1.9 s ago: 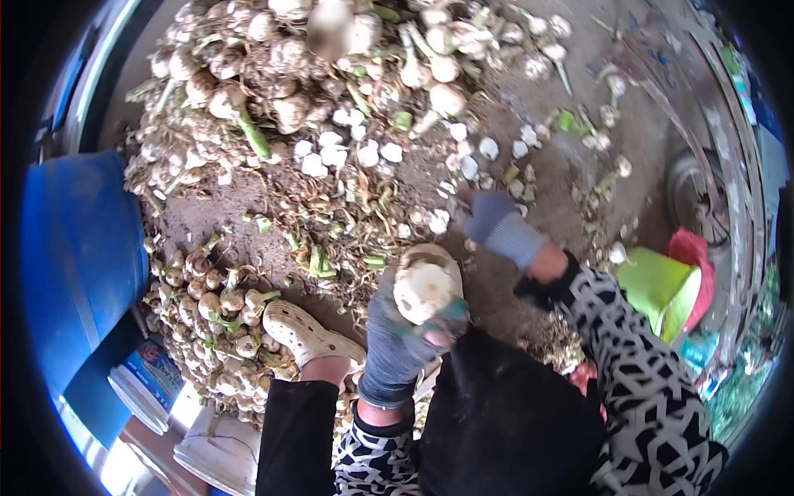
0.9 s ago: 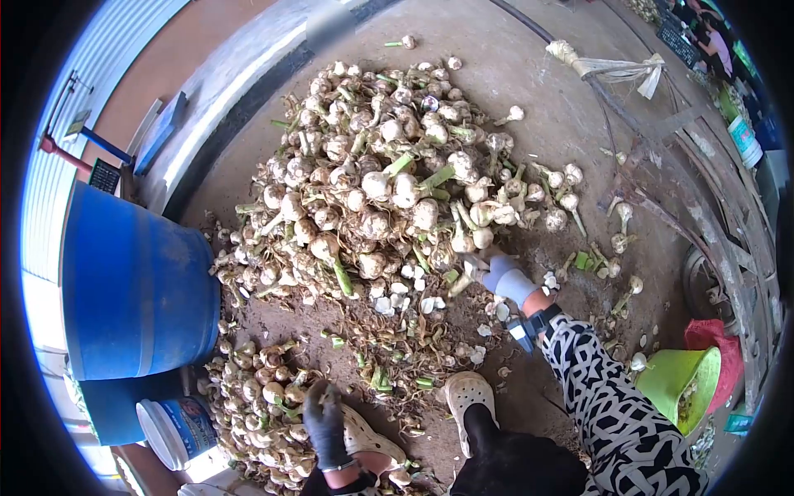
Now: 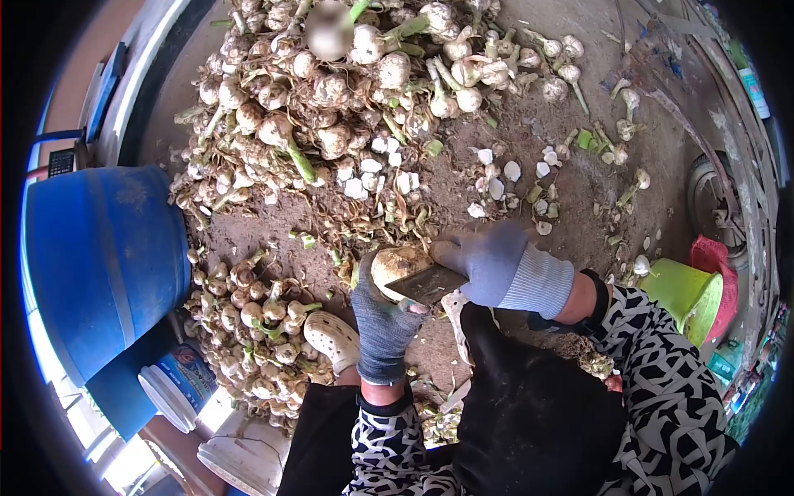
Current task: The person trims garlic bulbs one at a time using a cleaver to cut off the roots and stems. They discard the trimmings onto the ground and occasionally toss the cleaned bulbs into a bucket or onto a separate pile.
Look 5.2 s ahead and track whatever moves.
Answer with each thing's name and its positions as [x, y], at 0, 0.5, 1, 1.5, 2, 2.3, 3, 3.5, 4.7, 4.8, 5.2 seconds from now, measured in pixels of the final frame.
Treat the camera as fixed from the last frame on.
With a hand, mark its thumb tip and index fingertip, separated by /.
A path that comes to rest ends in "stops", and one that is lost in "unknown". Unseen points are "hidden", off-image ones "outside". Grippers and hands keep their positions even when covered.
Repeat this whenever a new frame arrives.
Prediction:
metal cleaver: [426, 284] [472, 220] [467, 252] [471, 174] [497, 141] outside outside [321, 101] [539, 206] [544, 207] [547, 186]
garlic bulb: [398, 269] [441, 286] [404, 321] hidden hidden hidden hidden hidden hidden hidden hidden
left hand: [434, 298]/[381, 248] [460, 321]/[422, 264] [389, 343]/[384, 297] [316, 285]/[285, 283] [502, 249]/[491, 220] [230, 165]/[211, 165] [231, 94]/[219, 82] [305, 162]/[276, 136] [327, 231]/[297, 215] [329, 178]/[299, 162] [439, 244]/[412, 217]
right hand: [452, 276]/[438, 252] [467, 253]/[468, 257] [479, 267]/[477, 257] [477, 191]/[480, 182] [488, 164]/[488, 158] [410, 13]/[433, 28] [285, 3]/outside [338, 103]/[347, 93] [524, 232]/[518, 236] [529, 231]/[524, 234] [522, 212]/[516, 216]

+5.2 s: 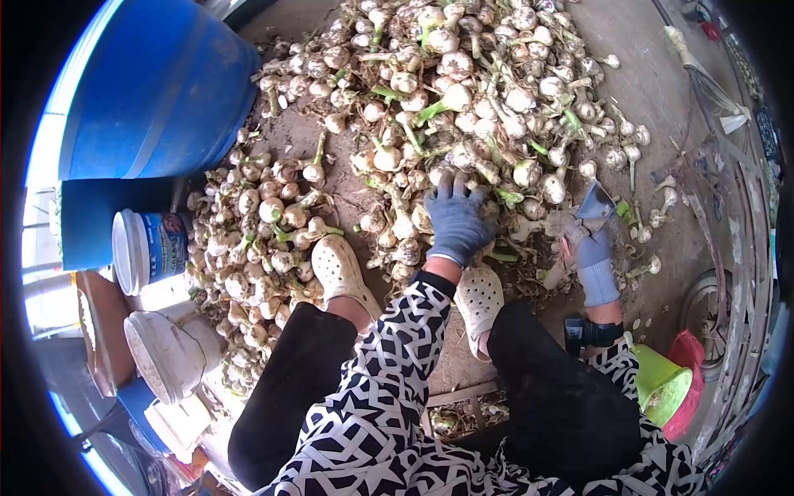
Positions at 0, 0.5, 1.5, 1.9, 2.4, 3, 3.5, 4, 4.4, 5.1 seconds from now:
metal cleaver: [595, 205] [576, 215] [505, 293] [511, 306] [546, 286] [570, 265] [542, 278] [497, 301] [498, 294] [539, 289]
garlic bulb: hidden hidden [498, 274] [523, 289] [526, 295] hidden hidden hidden hidden hidden
garlic bulb: hidden hidden hidden hidden hidden hidden [416, 265] [467, 288] [499, 295] [539, 314]
left hand: [492, 216]/[481, 185] [436, 271]/[412, 242] [507, 309]/[485, 263] [543, 326]/[516, 284] [533, 295]/[522, 281] [322, 316]/[294, 291] [445, 285]/[431, 274] [485, 305]/[454, 269] [523, 323]/[499, 285] [551, 325]/[531, 292]
right hand: [570, 217]/[564, 218] [551, 232]/[546, 231] [530, 301]/[526, 282] [544, 289]/[544, 277] [549, 301]/[545, 292] [560, 282]/[561, 278] [541, 303]/[539, 291] [517, 307]/[514, 293] [518, 292]/[519, 279] [548, 302]/[544, 294]

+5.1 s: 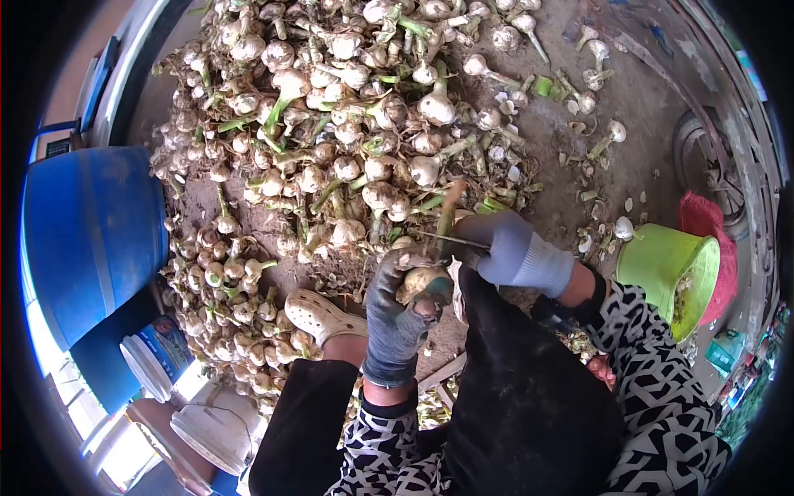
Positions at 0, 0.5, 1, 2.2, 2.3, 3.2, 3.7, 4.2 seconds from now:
metal cleaver: [447, 238] [508, 175] [428, 260] [462, 231] [466, 200] [397, 233] [424, 244] [440, 198]
garlic bulb: hidden hidden [412, 242] [428, 302] [319, 332] hidden hidden hidden
garlic bulb: hidden hidden hidden hidden hidden [395, 221] [425, 232] [432, 258]
left hand: [429, 300]/[414, 257] [403, 283]/[389, 249] [428, 269]/[396, 225] [440, 317]/[433, 282] [336, 342]/[326, 316] [420, 243]/[376, 208] [453, 263]/[413, 225] [427, 250]/[422, 226]
right hand: [465, 248]/[457, 241] [491, 218]/[475, 228] [470, 255]/[460, 230] [485, 244]/[481, 236] [488, 233]/[488, 227] [449, 226]/[439, 207] [477, 219]/[469, 209] [471, 238]/[460, 218]

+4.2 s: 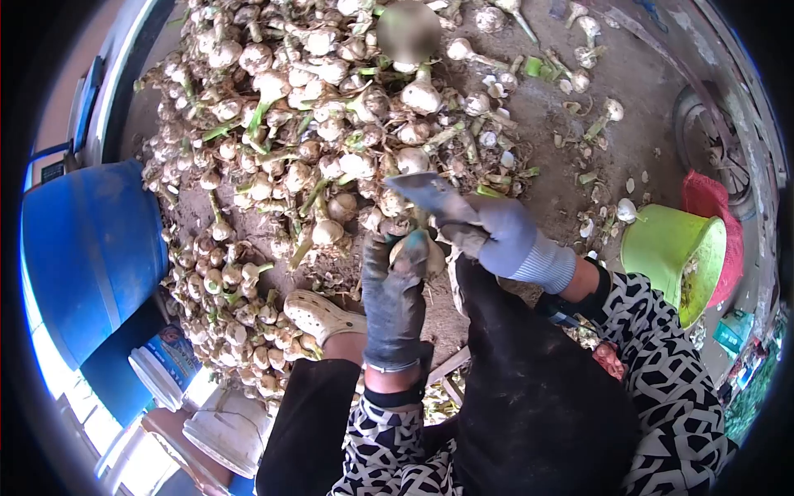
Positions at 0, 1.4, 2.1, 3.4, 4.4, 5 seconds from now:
metal cleaver: [424, 192] [400, 196] [393, 167] [422, 190] [407, 192] [428, 192]
garlic bulb: hidden [391, 256] [406, 249] hidden hidden hidden
garlic bulb: hidden hidden hidden [311, 262] [373, 285] [347, 307]
left hand: [410, 250]/[406, 223] [408, 246]/[381, 223] [452, 269]/[389, 214] [327, 264]/[310, 270] [367, 314]/[368, 250] [331, 325]/[317, 287]
right hand: [460, 233]/[447, 212] [425, 225]/[416, 214] [408, 208]/[403, 210] [446, 206]/[444, 194] [431, 212]/[433, 210] [445, 212]/[445, 204]

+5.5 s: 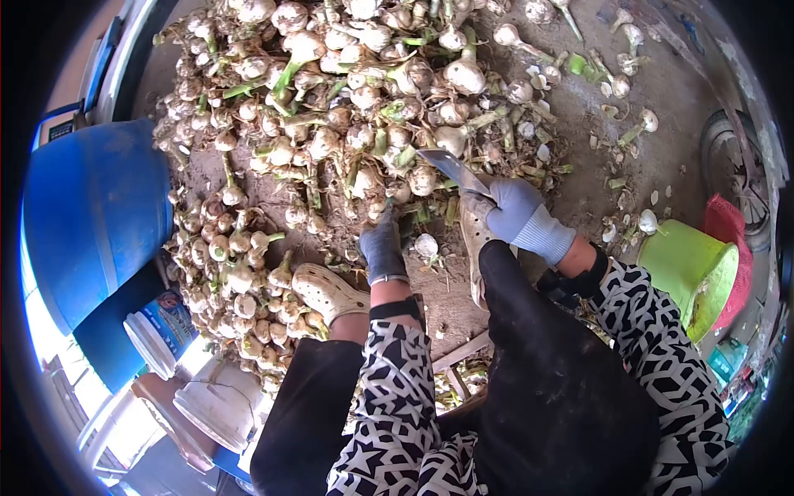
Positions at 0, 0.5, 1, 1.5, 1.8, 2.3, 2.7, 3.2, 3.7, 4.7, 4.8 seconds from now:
metal cleaver: [452, 170] [396, 247] [404, 262] [443, 173] [468, 158] [393, 198] [449, 179] [430, 128] [419, 264] [513, 162] [508, 163]
garlic bulb: [378, 211] [379, 230] [391, 235] [384, 258] hidden hidden hidden hidden hidden hidden hidden
garlic bulb: hidden hidden hidden hidden hidden [306, 241] [361, 255] [408, 224] [408, 223] hidden hidden
left hand: [388, 204]/[387, 214] [392, 248]/[355, 219] [415, 256]/[377, 228] [398, 290]/[364, 236] [258, 280]/[228, 277] [312, 241]/[303, 224] [384, 283]/[360, 233] [445, 256]/[394, 208] [438, 266]/[414, 238] [255, 306]/[234, 308] [289, 270]/[267, 259]
right hand: [467, 201]/[469, 195] [446, 224]/[434, 206] [455, 228]/[442, 211] [464, 224]/[460, 222] [477, 199]/[477, 202] [426, 219]/[416, 216] [467, 200]/[469, 201] [440, 194]/[426, 186] [480, 227]/[461, 199] [523, 186]/[527, 175] [515, 186]/[524, 178]

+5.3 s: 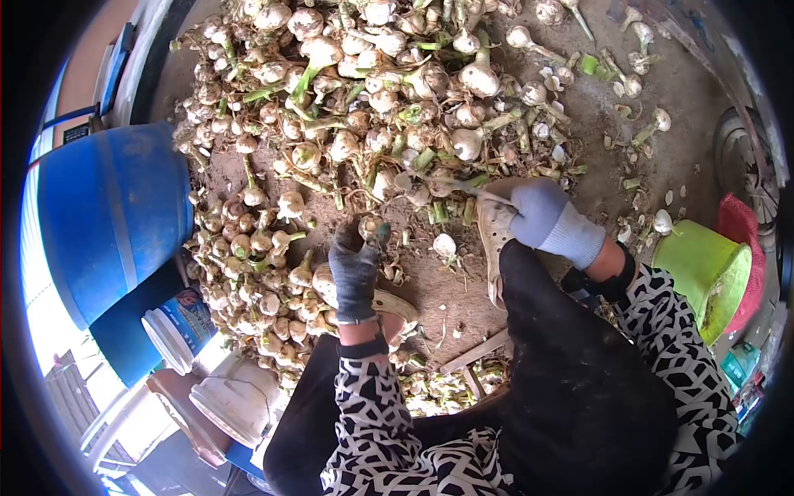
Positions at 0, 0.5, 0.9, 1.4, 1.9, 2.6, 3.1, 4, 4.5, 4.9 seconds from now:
metal cleaver: [469, 190] [495, 182] [699, 207] [663, 222] [525, 199] [533, 159] [502, 268] [490, 200] [453, 239] [469, 207]
small garlic bulb: [371, 228] [458, 221] [548, 234] hidden hidden hidden hidden hidden hidden hidden
garlic bulb with green stem: hidden hidden hidden [383, 181] [481, 272] [495, 228] [495, 243] hidden hidden hidden
garlic bulb: hidden hidden hidden hidden hidden hidden hidden [408, 206] [442, 214] [470, 249]
left hand: [377, 230]/[368, 220] [465, 243]/[469, 224] [555, 234]/[547, 207] [392, 182]/[371, 172] [441, 300]/[460, 231] [520, 268]/[485, 206] [531, 283]/[504, 240] [426, 213]/[397, 194] [469, 244]/[432, 213] [433, 243]/[472, 229]
right hand: [493, 208]/[490, 200] [509, 222]/[503, 211] [669, 246]/[664, 243] [669, 252]/[668, 238] [550, 225]/[547, 212] [545, 216]/[536, 204] [543, 251]/[538, 218] [525, 219]/[516, 202] [507, 234]/[498, 202] [518, 213]/[514, 193]

